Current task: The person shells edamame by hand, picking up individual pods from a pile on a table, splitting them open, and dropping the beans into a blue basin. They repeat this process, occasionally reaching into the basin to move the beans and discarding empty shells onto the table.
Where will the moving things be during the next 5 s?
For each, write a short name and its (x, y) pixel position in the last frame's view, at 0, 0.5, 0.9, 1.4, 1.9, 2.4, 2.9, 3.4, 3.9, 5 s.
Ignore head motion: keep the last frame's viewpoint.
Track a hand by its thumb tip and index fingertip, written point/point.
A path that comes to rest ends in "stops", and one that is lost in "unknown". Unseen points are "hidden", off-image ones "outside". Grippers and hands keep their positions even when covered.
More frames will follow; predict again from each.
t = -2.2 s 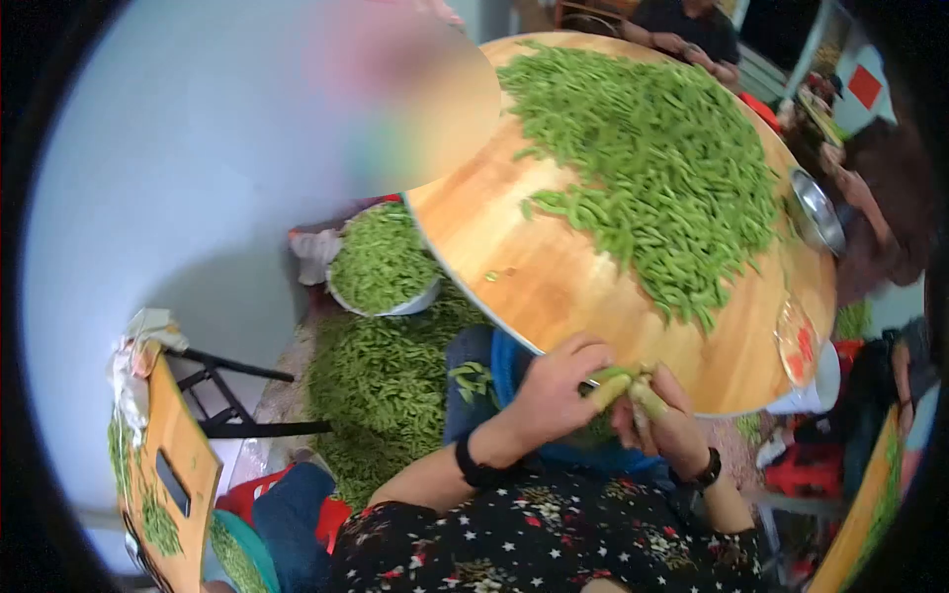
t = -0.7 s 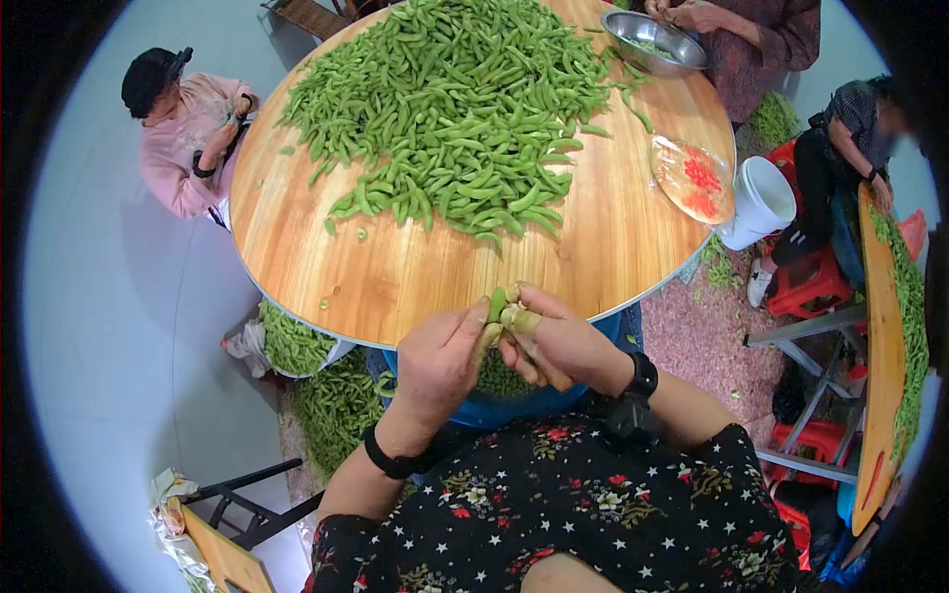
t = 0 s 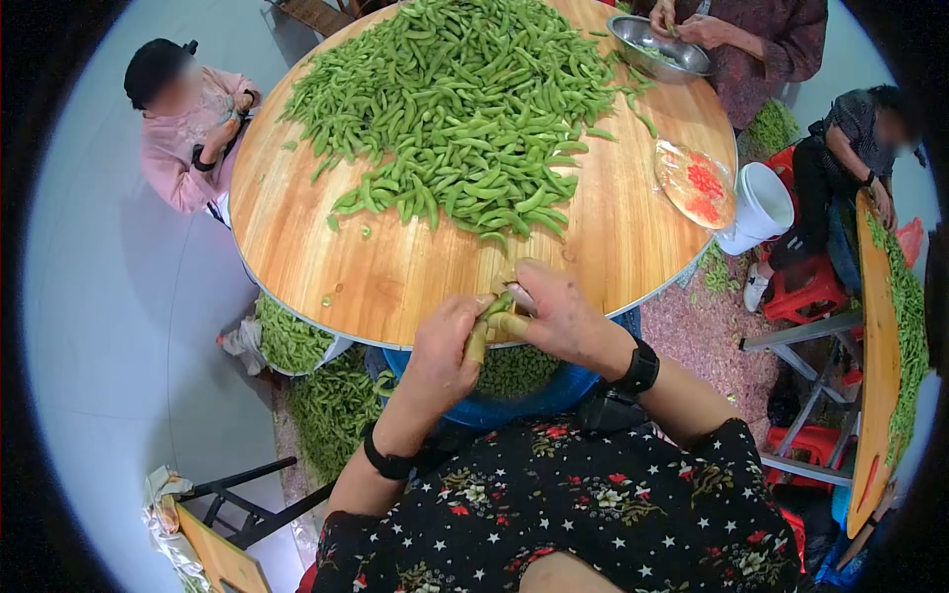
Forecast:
green edamame pod: (497, 305) (510, 327) (530, 317) (512, 327) hidden hidden hidden hidden hidden hidden
green edamame pod: hidden hidden hidden hidden hidden hidden (491, 260) (502, 299) (501, 289) (508, 299)
small metal shelling blade: (520, 296) (529, 321) (560, 304) (538, 303) (534, 287) (530, 270) (515, 271) (521, 300) (518, 300) (521, 282)
left hand: (477, 327)/(488, 301) (502, 332)/(510, 316) (511, 325)/(521, 310) (484, 333)/(492, 320) (346, 388)/(344, 365) (425, 218)/(418, 209) (474, 288)/(481, 252) (490, 331)/(492, 281) (498, 316)/(492, 293) (497, 313)/(498, 297)
right hand: (497, 315)/(512, 292) (526, 340)/(533, 326) (552, 318)/(554, 310) (534, 315)/(531, 303) (496, 370)/(496, 361) (526, 280)/(517, 275) (510, 282)/(497, 278) (512, 311)/(497, 310) (511, 307)/(504, 313) (509, 304)/(508, 286)

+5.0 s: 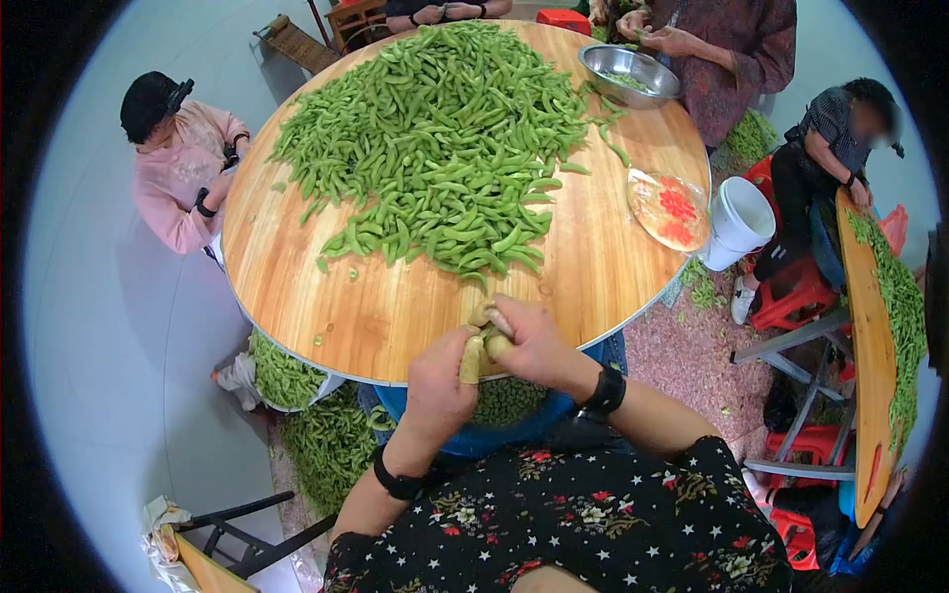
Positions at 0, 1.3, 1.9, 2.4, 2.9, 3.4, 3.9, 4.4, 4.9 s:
green edamame pod: (486, 335) (493, 330) (470, 320) (403, 380) hidden hidden hidden hidden hidden
green edamame pod: hidden hidden hidden hidden hidden hidden (488, 244) (491, 318) (489, 323)
small metal shelling blade: (498, 319) (518, 332) (519, 326) (505, 345) (491, 364) (527, 307) (528, 307) (514, 321) (515, 327)
left hand: (477, 349)/(478, 334) (481, 368)/(488, 340) (465, 348)/(465, 336) (397, 408)/(394, 388) (514, 286)/(536, 256) (482, 248)/(484, 232) (491, 261)/(490, 250) (471, 331)/(477, 310) (474, 346)/(485, 307)
right hand: (487, 340)/(486, 323) (498, 356)/(505, 357) (489, 338)/(494, 330) (492, 398)/(490, 391) (486, 376)/(480, 363) (521, 317)/(502, 317) (520, 316)/(501, 316) (507, 331)/(498, 329) (507, 337)/(505, 340)

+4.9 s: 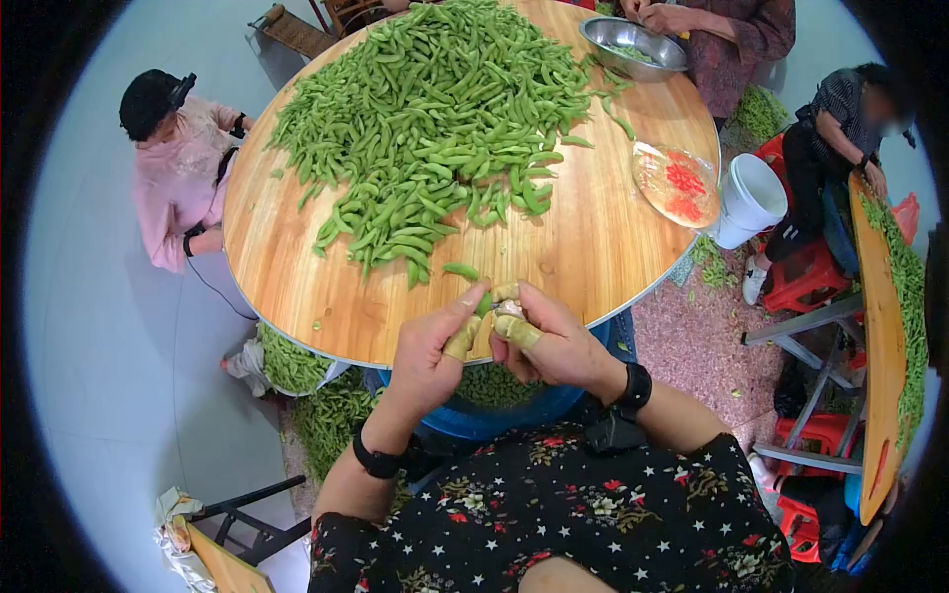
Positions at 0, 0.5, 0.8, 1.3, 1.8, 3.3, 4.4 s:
green edamame pod: (483, 304) (492, 313) (489, 315) (489, 311) (454, 318) hidden hidden
green edamame pod: (461, 270) (461, 270) (461, 270) (461, 270) (461, 270) (481, 311) (480, 362)
small metal shelling blade: (510, 308) (512, 313) (508, 318) (512, 304) (514, 336) (502, 321) (496, 356)
left hand: (468, 328)/(479, 287) (478, 330)/(477, 300) (482, 334)/(486, 309) (474, 330)/(482, 310) (452, 322)/(451, 315) (463, 327)/(462, 312) (466, 393)/(467, 369)
right hand: (502, 319)/(500, 322) (502, 314)/(492, 323) (500, 325)/(505, 333) (493, 316)/(509, 303) (506, 345)/(508, 336) (499, 333)/(496, 331) (480, 363)/(480, 358)

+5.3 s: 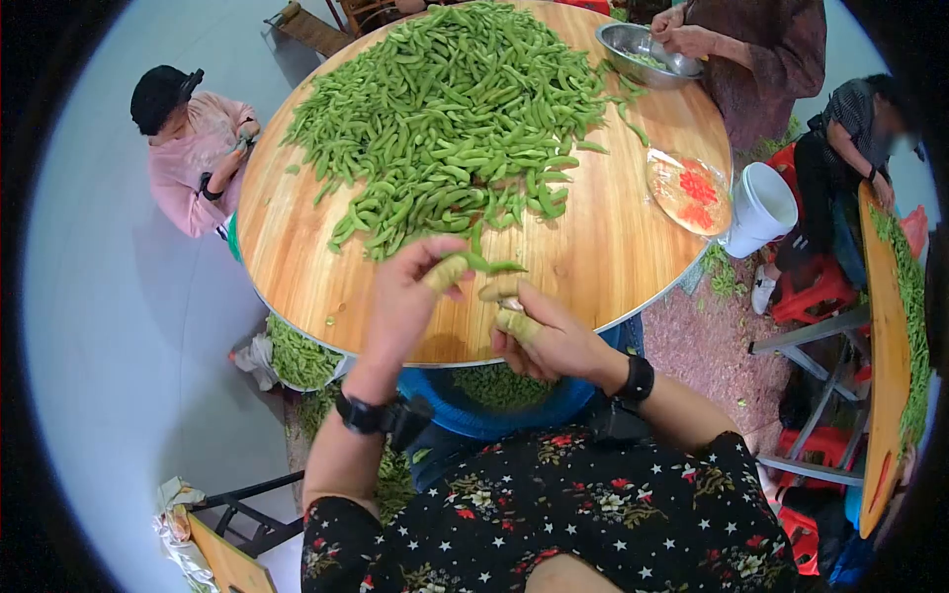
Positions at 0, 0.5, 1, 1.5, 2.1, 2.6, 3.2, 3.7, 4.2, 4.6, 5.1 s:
green edamame pod: (474, 261) (491, 296) (504, 322) (500, 324) (497, 326) (493, 313) hidden hidden hidden hidden hidden
green edamame pod: (506, 267) (506, 267) (506, 267) (506, 267) (506, 267) (506, 267) (506, 267) (510, 296) (481, 322) (485, 317) (492, 324)
small metal shelling blade: (510, 304) (515, 306) (523, 327) (517, 325) (519, 320) (508, 313) (522, 310) (533, 307) (521, 314) (511, 321) (510, 326)
left hand: (458, 263)/(464, 247) (472, 307)/(485, 284) (484, 341)/(496, 308) (488, 347)/(488, 322) (488, 344)/(490, 329) (488, 333)/(492, 315) (413, 349)/(411, 319) (490, 298)/(496, 284) (468, 339)/(474, 330) (471, 334)/(483, 307) (476, 347)/(491, 313)
right hand: (500, 317)/(485, 313) (505, 315)/(498, 309) (513, 334)/(506, 335) (506, 329)/(497, 338) (507, 328)/(514, 314) (505, 325)/(505, 311) (509, 394)/(508, 384) (529, 312)/(512, 311) (497, 409)/(472, 415) (507, 327)/(493, 323) (500, 334)/(492, 329)

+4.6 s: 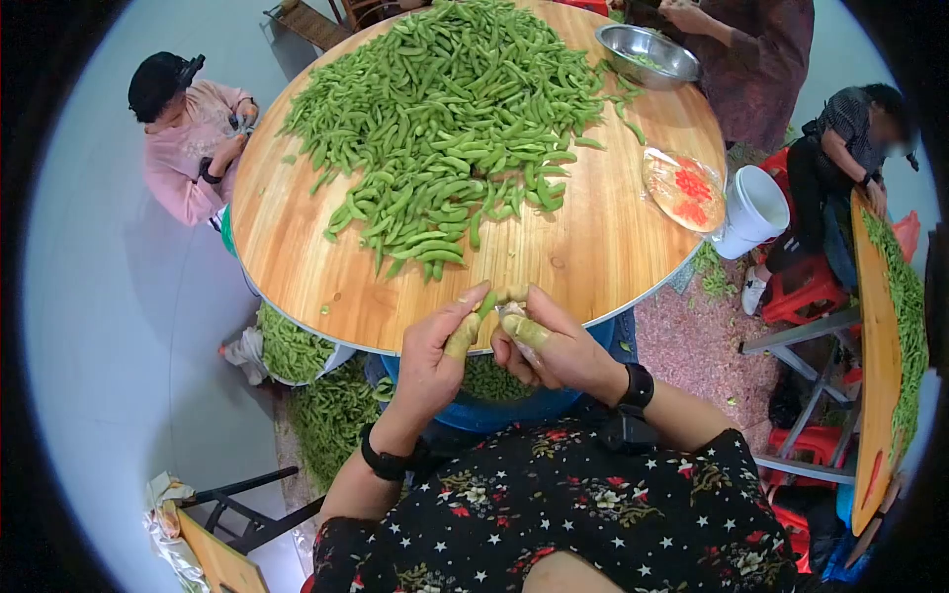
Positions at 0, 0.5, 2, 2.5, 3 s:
green edamame pod: (486, 304) (493, 310) (494, 292) (397, 355) hidden
small metal shelling blade: (512, 308) (511, 313) (516, 293) (510, 291) (503, 288)
left hand: (471, 321)/(483, 295) (477, 333)/(494, 299) (482, 309)/(485, 288) (391, 357)/(384, 338) (429, 245)/(434, 228)
right hand: (509, 314)/(493, 310) (501, 320)/(493, 316) (503, 306)/(513, 294) (514, 336)/(506, 326) (492, 303)/(493, 292)

